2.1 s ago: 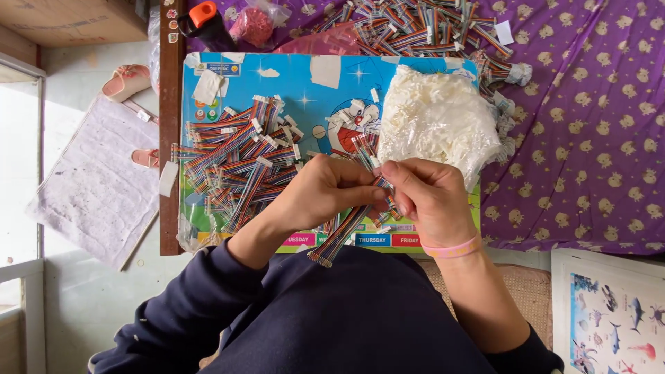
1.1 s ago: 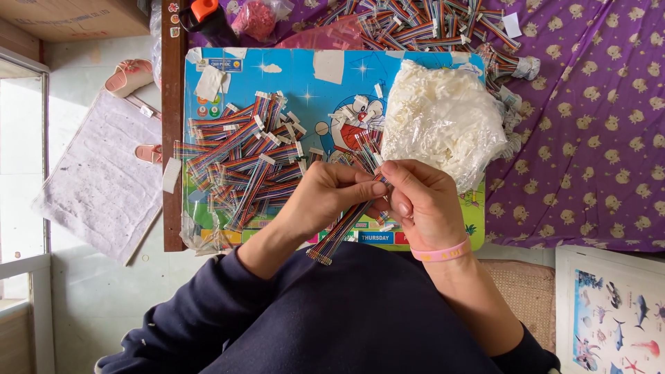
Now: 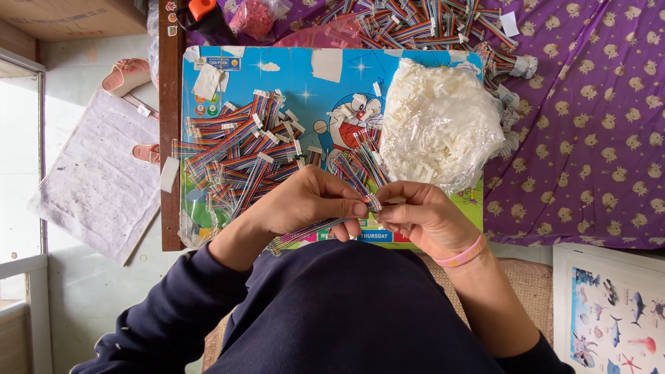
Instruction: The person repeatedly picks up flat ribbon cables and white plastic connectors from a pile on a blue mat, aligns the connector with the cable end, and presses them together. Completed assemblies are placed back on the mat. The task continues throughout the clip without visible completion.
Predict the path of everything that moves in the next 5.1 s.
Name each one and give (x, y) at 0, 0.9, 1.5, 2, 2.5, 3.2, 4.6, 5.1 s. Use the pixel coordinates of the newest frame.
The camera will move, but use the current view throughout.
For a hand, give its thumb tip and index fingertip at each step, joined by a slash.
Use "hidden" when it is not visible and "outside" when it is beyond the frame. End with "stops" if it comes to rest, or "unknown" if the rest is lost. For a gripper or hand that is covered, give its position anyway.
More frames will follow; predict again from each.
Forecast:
multicolored ribbon cable: (320, 225) (320, 229) (318, 226) (317, 226) (315, 228) (312, 233) (316, 221) (279, 189)
white plastic connector: (374, 203) (381, 211) (383, 215) (382, 216) (380, 215) (382, 218) (376, 209) (315, 177)
left hand: (362, 212)/(366, 217) (365, 228)/(368, 232) (367, 223)/(367, 230) (368, 225)/(369, 231) (365, 226)/(367, 233) (366, 227)/(365, 239) (358, 217)/(353, 233) (314, 171)/(316, 175)
right hand: (386, 213)/(380, 198) (389, 214)/(377, 202) (395, 219)/(382, 206) (393, 216)/(380, 204) (388, 218)/(380, 208) (388, 218)/(385, 212) (379, 209)/(377, 203) (384, 188)/(386, 204)

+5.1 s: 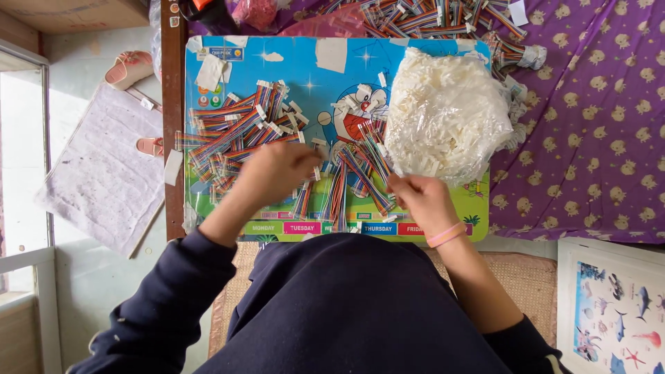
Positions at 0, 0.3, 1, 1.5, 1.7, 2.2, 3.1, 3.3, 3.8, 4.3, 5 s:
multicolored ribbon cable: (279, 179) (276, 182) (263, 151) stops
white plastic connector: (316, 166) (311, 158) (300, 139) stops
multicolored ribbon cable: (363, 175) (365, 174) (365, 156) (369, 112) (339, 122) (327, 126) (327, 198) (338, 199) (347, 196) (331, 178) (322, 229)
white plastic connector: hidden hidden hidden hidden hidden hidden hidden hidden hidden (362, 154) (379, 197)
left hand: (314, 161)/(317, 165) (315, 171)/(319, 147) (365, 176)/(367, 186) (378, 178)/(377, 204) (376, 171)/(379, 188) (324, 109)/(337, 116) (374, 176)/(374, 193) (374, 178)/(375, 194) (375, 177)/(376, 189) (356, 157)/(364, 168) (373, 202)/(377, 214)
right hand: (387, 179)/(388, 195) (377, 205)/(392, 200) (369, 190)/(373, 191) (379, 191)/(378, 200) (374, 200)/(378, 211) (366, 203)/(376, 227) (381, 150)/(375, 175) (384, 144)/(381, 177) (375, 149)/(368, 171) (389, 175)/(376, 152) (387, 203)/(376, 191)

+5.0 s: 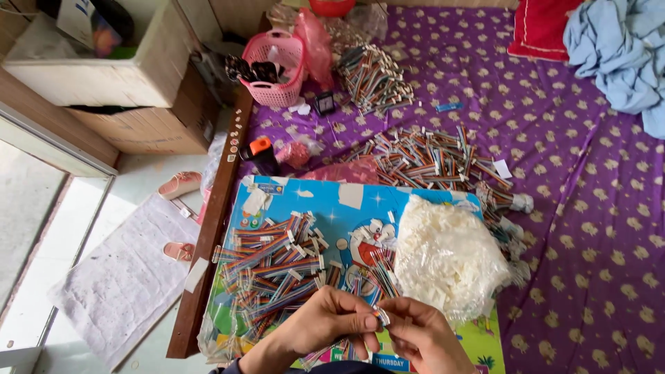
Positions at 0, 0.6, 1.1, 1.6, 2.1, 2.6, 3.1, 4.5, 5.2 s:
multicolored ribbon cable: (330, 341) (322, 335) (321, 333) (321, 327) (320, 329) (320, 329) (319, 328) (330, 318) (324, 318)
left hand: (373, 321)/(378, 333) (365, 328)/(367, 334) (362, 335)/(361, 345) (365, 329)/(363, 337) (365, 328)/(364, 335) (367, 330)/(363, 339) (367, 331)/(361, 346) (362, 320)/(358, 336) (358, 314)/(357, 332)
right hand: (389, 322)/(379, 310) (386, 319)/(374, 308) (388, 327)/(378, 315) (388, 322)/(378, 311) (386, 321)/(377, 311) (384, 320)/(377, 310) (372, 328)/(371, 321) (377, 318)/(377, 312) (370, 313)/(370, 309)

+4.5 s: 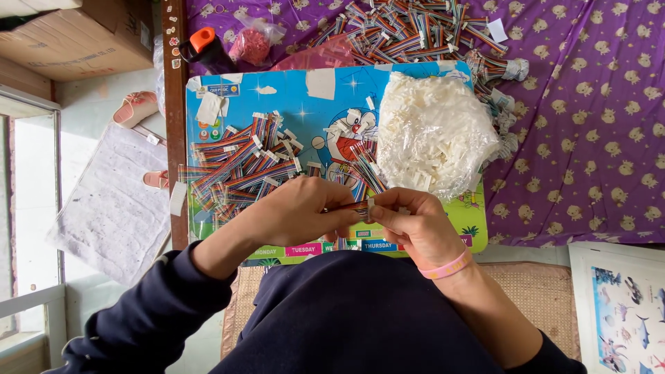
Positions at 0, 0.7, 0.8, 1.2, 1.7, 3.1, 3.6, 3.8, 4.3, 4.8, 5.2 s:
multicolored ribbon cable: (317, 216) (309, 217) (309, 217) (305, 216) (299, 210) (259, 213) stops
white plastic connector: (370, 210) (362, 205) (360, 205) (358, 207) (353, 195) (297, 189) (297, 189) (297, 189) (297, 189) hidden hidden
multicolored ribbon cable: (369, 171) (369, 171) (369, 171) (369, 171) (369, 171) (353, 190) (360, 179) (364, 159) (352, 153) (341, 166) (353, 220)
left hand: (351, 214)/(349, 231) (348, 209)/(348, 227) (348, 207)/(345, 226) (342, 204)/(339, 222) (341, 196)/(338, 209) (346, 188)/(344, 201) (368, 197)/(369, 210) (381, 205)/(379, 223) (376, 200)/(376, 218) (342, 144)/(351, 155) (378, 167)/(379, 184)
right hand: (370, 211)/(370, 205) (362, 207)/(363, 203) (358, 206)/(360, 203) (360, 206)/(359, 201) (357, 197)/(353, 191) (361, 210)/(353, 216) (379, 217)/(377, 232) (379, 214)/(374, 223) (366, 224)/(387, 245) (364, 229)/(390, 253) (388, 195)/(394, 227)

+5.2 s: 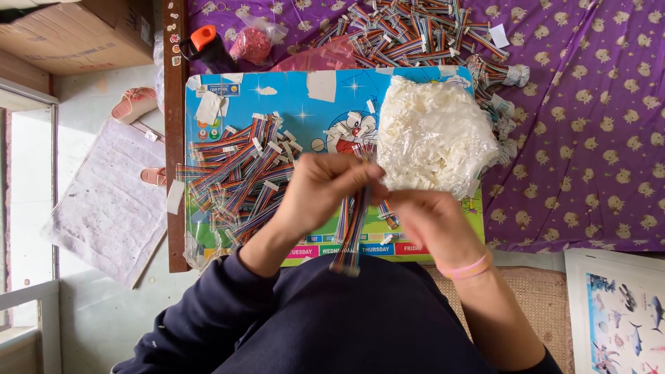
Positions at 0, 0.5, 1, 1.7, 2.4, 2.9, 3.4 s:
multicolored ribbon cable: (353, 220) (357, 229) (359, 230) (352, 229) (339, 225) (332, 216) (319, 218)
left hand: (379, 169)/(380, 185) (384, 198)/(384, 212) (389, 206)/(385, 223) (386, 195)/(384, 212) (382, 188)/(385, 206) (372, 179)/(375, 191) (356, 184)/(359, 200)
right hand: (388, 197)/(394, 228) (398, 172)/(379, 169) (400, 169)/(393, 181) (389, 164)/(373, 182) (387, 168)/(374, 173) (399, 150)/(365, 176) (396, 194)/(379, 159)

